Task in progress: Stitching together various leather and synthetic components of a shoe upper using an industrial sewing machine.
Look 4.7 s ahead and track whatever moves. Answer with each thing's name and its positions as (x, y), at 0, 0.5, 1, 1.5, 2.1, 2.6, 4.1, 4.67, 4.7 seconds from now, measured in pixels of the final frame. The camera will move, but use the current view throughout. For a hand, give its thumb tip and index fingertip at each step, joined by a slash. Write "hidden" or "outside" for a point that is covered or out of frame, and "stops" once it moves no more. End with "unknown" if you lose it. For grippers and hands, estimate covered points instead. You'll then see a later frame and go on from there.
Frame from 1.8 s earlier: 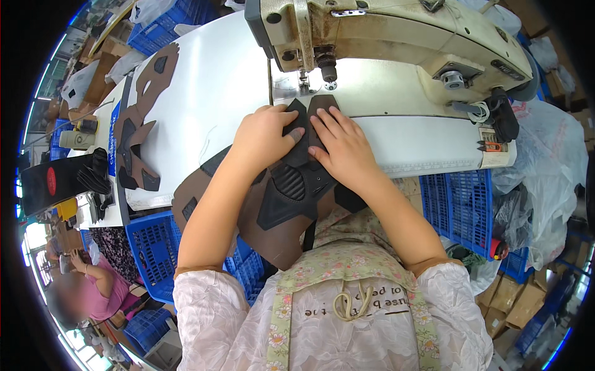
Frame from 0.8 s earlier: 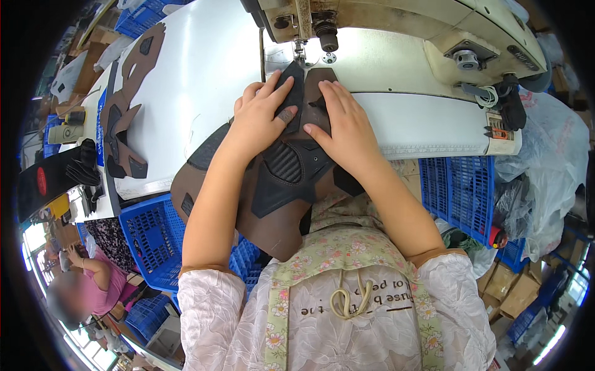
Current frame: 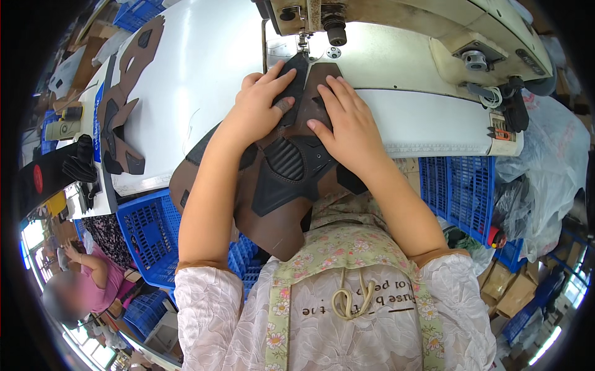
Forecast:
brown and black leather shoe upper: (284, 164) (284, 163) (287, 163) (293, 155) (297, 148) stops
left hand: (290, 101)/(294, 72) (290, 105)/(295, 74) (290, 106)/(296, 75) (291, 96)/(294, 67) (292, 90)/(293, 61) (291, 90)/(294, 61) (291, 87)/(299, 64) stops
right hand: (314, 122)/(325, 88) (314, 122)/(324, 87) (313, 122)/(322, 88) (317, 110)/(323, 76) (319, 100)/(323, 68) (319, 101)/(322, 69) (316, 103)/(318, 76) (316, 105)/(324, 71) (317, 104)/(325, 70)

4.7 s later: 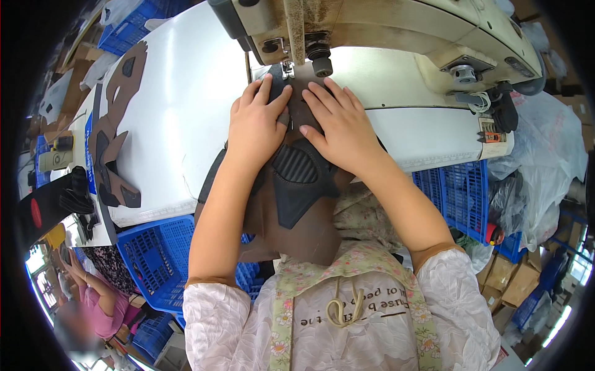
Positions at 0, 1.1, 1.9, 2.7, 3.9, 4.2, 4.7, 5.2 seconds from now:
brown and black leather shoe upper: (292, 172) (296, 154) (299, 154) (296, 145) (287, 123) stops
left hand: (278, 110)/(287, 87) (290, 99)/(288, 86) (296, 122)/(286, 100) (290, 113)/(277, 93) (283, 87)/(264, 66) (286, 89)/(272, 74) (283, 93)/(276, 77) (283, 92)/(273, 83)

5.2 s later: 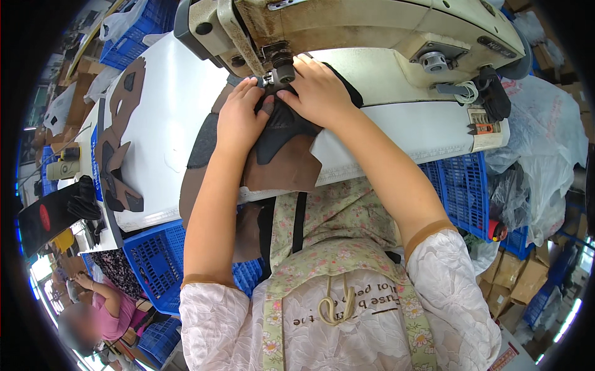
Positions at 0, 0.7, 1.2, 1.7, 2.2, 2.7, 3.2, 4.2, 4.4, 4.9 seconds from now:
brown and black leather shoe upper: (274, 130) (276, 129) (274, 127) (274, 126) (273, 126) (282, 131) (285, 131) (325, 107) stops
left hand: (269, 99)/(259, 91) (267, 97)/(256, 83) (267, 95)/(256, 80) (268, 95)/(257, 83) (266, 94)/(257, 84) (262, 103)/(253, 87) (267, 104)/(259, 90) (248, 116)/(258, 91) (240, 121)/(262, 92) (240, 108)/(261, 93)
right hand: (282, 95)/(287, 73) (280, 92)/(290, 73) (281, 93)/(286, 71) (281, 91)/(287, 70) (280, 89)/(287, 64) (283, 88)/(298, 69) (326, 170)/(317, 135) (267, 149)/(275, 117) (264, 136)/(269, 112) (269, 130)/(272, 115)

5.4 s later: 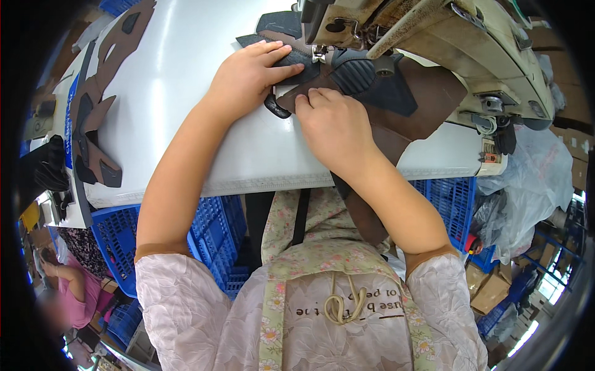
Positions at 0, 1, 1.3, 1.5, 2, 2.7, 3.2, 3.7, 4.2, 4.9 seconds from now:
brown and black leather shoe upper: (374, 102) (371, 103) (369, 101) (369, 101) (368, 101) (365, 99) (359, 99) (348, 108) (368, 118) (373, 99)
left hand: (260, 77)/(297, 65) (261, 70)/(295, 61) (262, 65)/(297, 55) (266, 60)/(295, 54) (268, 55)/(298, 46) (266, 52)/(297, 43) (263, 55)/(292, 48) (267, 50)/(296, 44) (266, 50)/(297, 44) (271, 59)/(297, 49)
right hand: (309, 116)/(309, 107) (300, 116)/(303, 103) (298, 111)/(300, 97) (297, 107)/(299, 91) (296, 100)/(299, 89) (296, 98)/(298, 90) (293, 98)/(295, 90) (336, 263)/(331, 246) (435, 241)/(439, 217) (336, 145)/(386, 104)

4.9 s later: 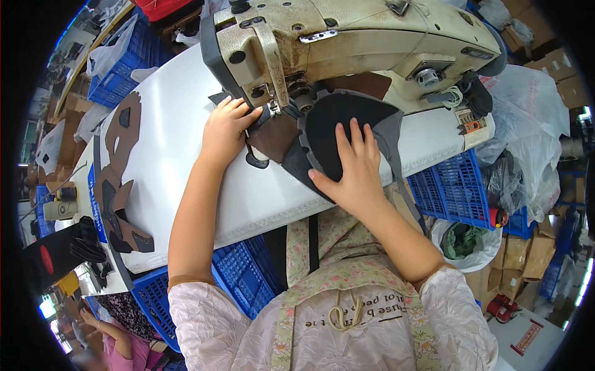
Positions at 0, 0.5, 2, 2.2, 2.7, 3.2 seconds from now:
brown and black leather shoe upper: (333, 125) (330, 111) (328, 104) (328, 102) (324, 98) (320, 96)
left hand: (244, 123)/(260, 108) (259, 138)/(266, 114) (264, 152)/(279, 125) (265, 151)/(276, 123) (270, 147)/(273, 124) (261, 146)/(274, 120)
right hand: (315, 175)/(343, 125) (339, 125)/(341, 82) (310, 143)/(297, 138) (306, 139)/(292, 136) (303, 130)/(290, 133) (305, 129)/(293, 129)

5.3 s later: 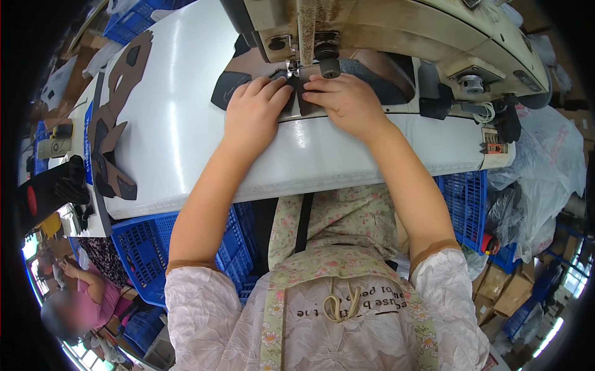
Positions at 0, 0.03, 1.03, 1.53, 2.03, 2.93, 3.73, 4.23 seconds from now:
brown and black leather shoe upper: (348, 67) (348, 67) (351, 65) (352, 58) (366, 58) stops
left hand: (270, 106)/(288, 85) (269, 106)/(287, 86) (264, 111)/(282, 94) (261, 110)/(278, 93) (269, 102)/(282, 89) (267, 88)/(282, 76) stops
right hand: (323, 101)/(309, 96) (322, 101)/(308, 96) (325, 106)/(310, 96) (329, 94)/(315, 87) (326, 83)/(319, 80) (324, 71)/(318, 68) stops

